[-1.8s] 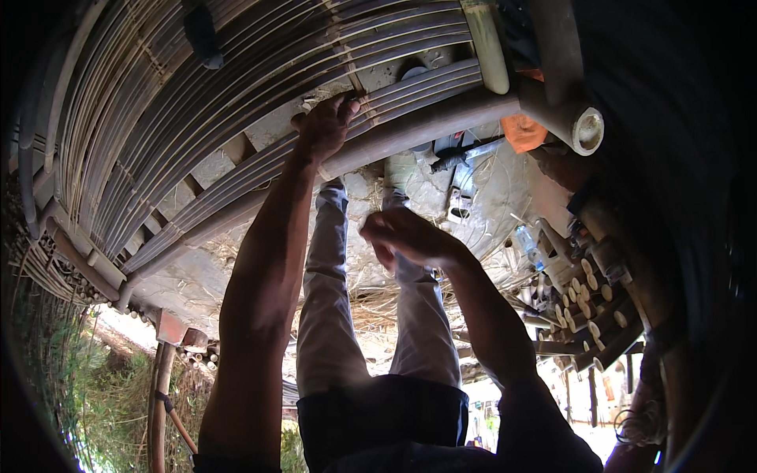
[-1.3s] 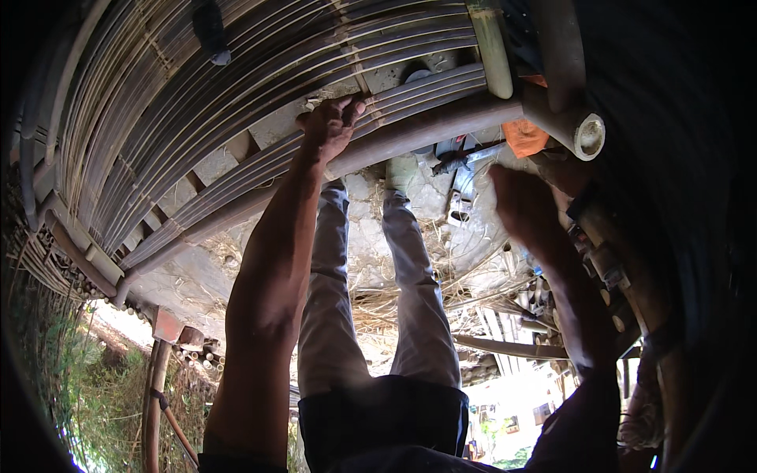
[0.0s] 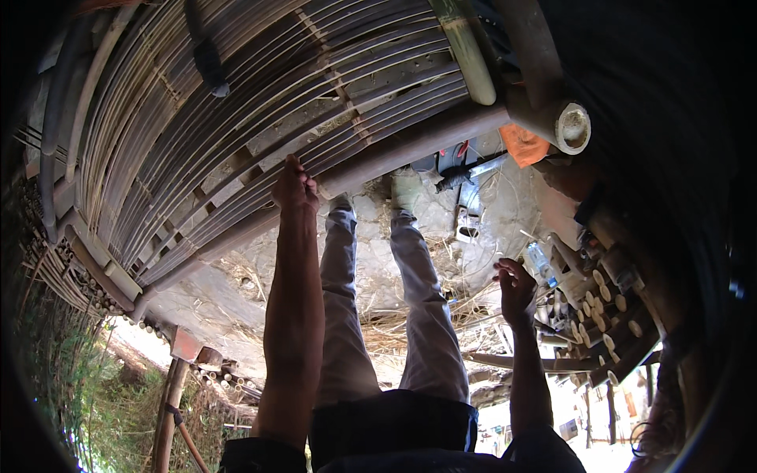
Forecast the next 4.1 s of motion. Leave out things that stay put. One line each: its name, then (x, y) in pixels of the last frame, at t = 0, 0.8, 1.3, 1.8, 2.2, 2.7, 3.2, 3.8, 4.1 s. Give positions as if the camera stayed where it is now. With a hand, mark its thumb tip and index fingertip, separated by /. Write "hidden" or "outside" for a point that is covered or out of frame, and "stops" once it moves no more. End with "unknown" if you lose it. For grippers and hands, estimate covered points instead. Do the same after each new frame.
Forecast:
thin binding string: hidden (394, 119) (423, 139) (381, 148) (355, 132) (378, 145) (392, 153) (463, 121) (360, 156)
left hand: (290, 153)/(296, 162) (317, 138)/(313, 143) (328, 118)/(325, 117) (362, 101)/(347, 110) (261, 147)/(284, 128) (314, 118)/(306, 110) (350, 111)/(348, 112) (353, 117)/(349, 119) (352, 118)/(340, 114)
right hand: (506, 270)/(504, 261) (639, 259)/(652, 247) (349, 109)/(352, 118) (338, 83)/(355, 117) (392, 145)/(381, 144) (535, 327)/(536, 327) (491, 341)/(501, 327) (448, 85)/(429, 89) (392, 194)/(395, 192)

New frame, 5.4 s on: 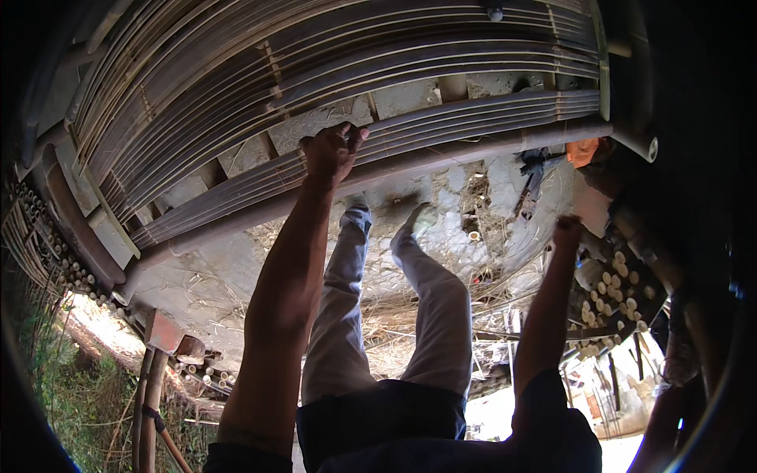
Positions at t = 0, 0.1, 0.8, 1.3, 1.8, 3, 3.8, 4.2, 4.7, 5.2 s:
thin binding string: (455, 160) (467, 154) (533, 108) (318, 189) (377, 162) (397, 160) (455, 131) (455, 131) hidden hidden
thin binding string: hidden hidden hidden hidden hidden hidden hidden (372, 238) (353, 183) (392, 150)
left hand: (369, 131)/(354, 136) (347, 132)/(332, 136) (349, 120)/(350, 121) (296, 264)/(310, 192) (351, 119)/(333, 99) (363, 127)/(353, 128) (287, 179)/(267, 183) (352, 236)/(359, 233) (248, 171)/(244, 166) (268, 158)/(266, 164)
right hand: (564, 211)/(561, 210) (612, 200)/(608, 196) (382, 115)/(380, 108) (365, 207)/(356, 169) (541, 378)/(548, 375) (444, 200)/(443, 199) (491, 247)/(485, 242) (418, 210)/(401, 218) (523, 190)/(518, 187) (595, 185)/(604, 165)

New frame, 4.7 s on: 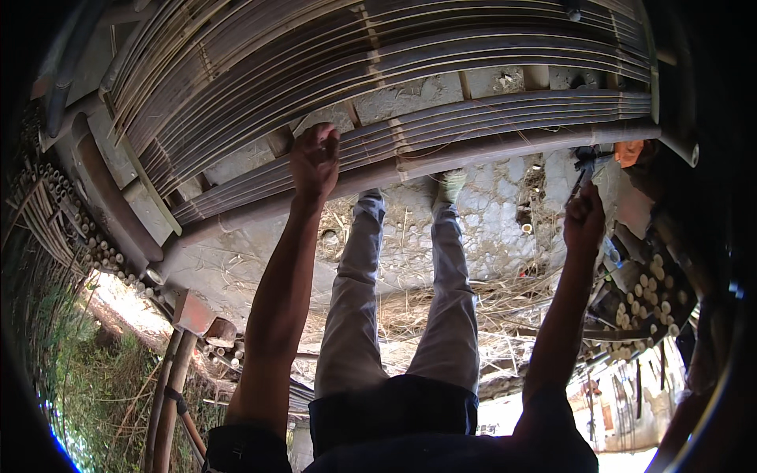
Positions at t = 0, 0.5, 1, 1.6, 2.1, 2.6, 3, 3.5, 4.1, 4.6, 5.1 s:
thin binding string: (450, 160) (498, 131) (508, 120) (492, 117) (414, 162) (390, 170) (406, 158) (413, 159) (417, 173) (388, 197) (388, 197)
left hand: (337, 131)/(332, 127) (359, 122)/(354, 128) (342, 123)/(339, 127) (325, 126)/(330, 126) (290, 175)/(286, 150) (352, 122)/(342, 106) (356, 128)/(352, 128) (359, 137)/(354, 137) (358, 122)/(352, 132) (287, 164)/(266, 166) (289, 180)/(286, 179)
right hand: (599, 191)/(595, 188) (664, 195)/(673, 178) (357, 129)/(363, 122) (378, 148)/(386, 147) (457, 234)/(463, 224) (525, 414)/(538, 405) (420, 192)/(435, 170) (519, 108)/(488, 86) (456, 218)/(452, 213) (528, 301)/(529, 300) (471, 319)/(468, 318)

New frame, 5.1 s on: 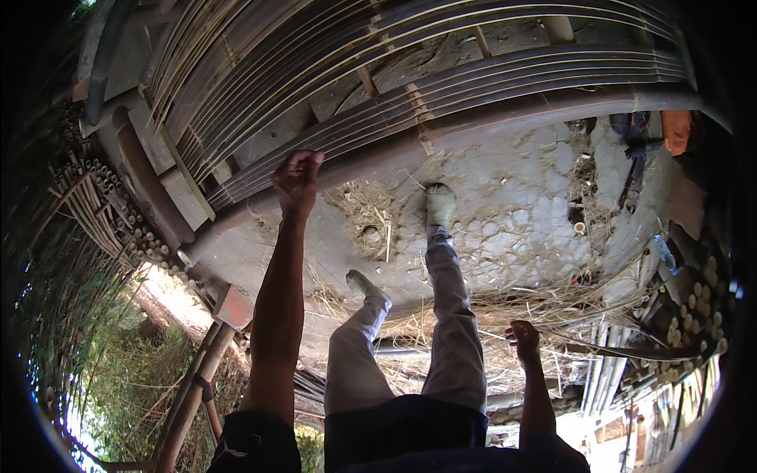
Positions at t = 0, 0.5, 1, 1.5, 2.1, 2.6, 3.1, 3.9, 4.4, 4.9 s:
thin binding string: hidden hidden (355, 229) (268, 162) (271, 194) (213, 203) (203, 222) (303, 263) (340, 286) (347, 217)
left hand: (314, 158)/(312, 159) (252, 192)/(252, 191) (241, 211)/(232, 204) (254, 172)/(257, 171) (253, 158)/(257, 158) (196, 197)/(200, 189) (196, 211)/(197, 208) (243, 198)/(258, 195) (273, 228)/(284, 225) (237, 179)/(233, 171)
right hand: (515, 326)/(512, 325) (454, 308)/(452, 303) (490, 278)/(481, 289) (285, 145)/(293, 142) (249, 171)/(250, 175) (218, 197)/(222, 201) (206, 210)/(199, 190) (404, 402)/(406, 405) (448, 403)/(454, 406) (451, 380)/(463, 363)

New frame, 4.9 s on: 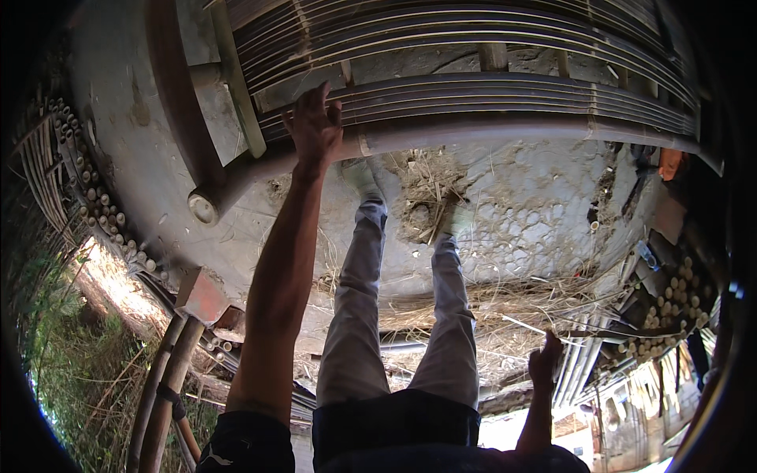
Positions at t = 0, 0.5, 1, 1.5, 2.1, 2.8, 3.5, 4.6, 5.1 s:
long dark bamboo slat: (531, 44) (531, 44) (531, 44) (531, 44) (535, 49) (541, 58) (531, 60) (536, 67) (536, 67)
thin binding string: (414, 189) (368, 119) (396, 113) (390, 108) (445, 229) (461, 191) (480, 142) (347, 80) (402, 122)
left hand: (341, 98)/(332, 87) (354, 94)/(356, 95) (360, 96)/(356, 97) (353, 99)/(348, 92) (380, 47)/(383, 52) (307, 73)/(303, 81) (337, 91)/(330, 91) (303, 80)/(313, 72) (293, 107)/(281, 96)
right hand: (536, 357)/(549, 337) (366, 132)/(374, 135) (437, 118)/(447, 119) (425, 122)/(422, 114) (484, 286)/(488, 284) (615, 225)/(609, 214) (707, 234)/(708, 224) (375, 82)/(380, 63) (553, 245)/(562, 237)

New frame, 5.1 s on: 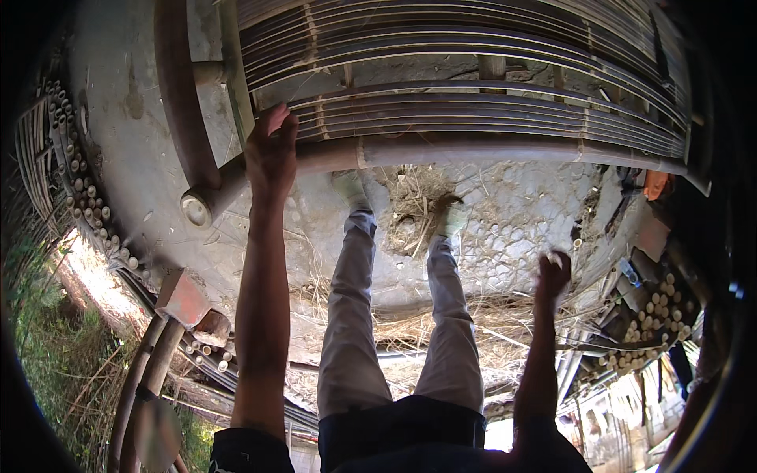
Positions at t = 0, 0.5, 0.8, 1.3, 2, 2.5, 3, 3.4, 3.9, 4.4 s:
thin binding string: hidden hidden hidden hidden hidden hidden (593, 193) (628, 141) (594, 142) (626, 151)
thin binding string: (402, 136) (416, 168) (388, 122) (406, 67) (383, 157) hidden hidden hidden hidden hidden
left hand: (302, 114)/(290, 101) (353, 96)/(348, 89) (362, 95)/(358, 92) (368, 97)/(359, 98) (357, 98)/(349, 101) (512, 104)/(503, 86) (558, 100)/(544, 101) (552, 101)/(537, 102) (519, 95)/(508, 104) (635, 128)/(634, 121)
right hand: (540, 264)/(549, 257) (513, 335)/(517, 314) (394, 144)/(415, 134) (537, 108)/(529, 99) (421, 252)/(419, 223) (574, 179)/(540, 157) (644, 309)/(642, 309) (593, 105)/(590, 107) (547, 100)/(541, 95) (616, 144)/(605, 117)

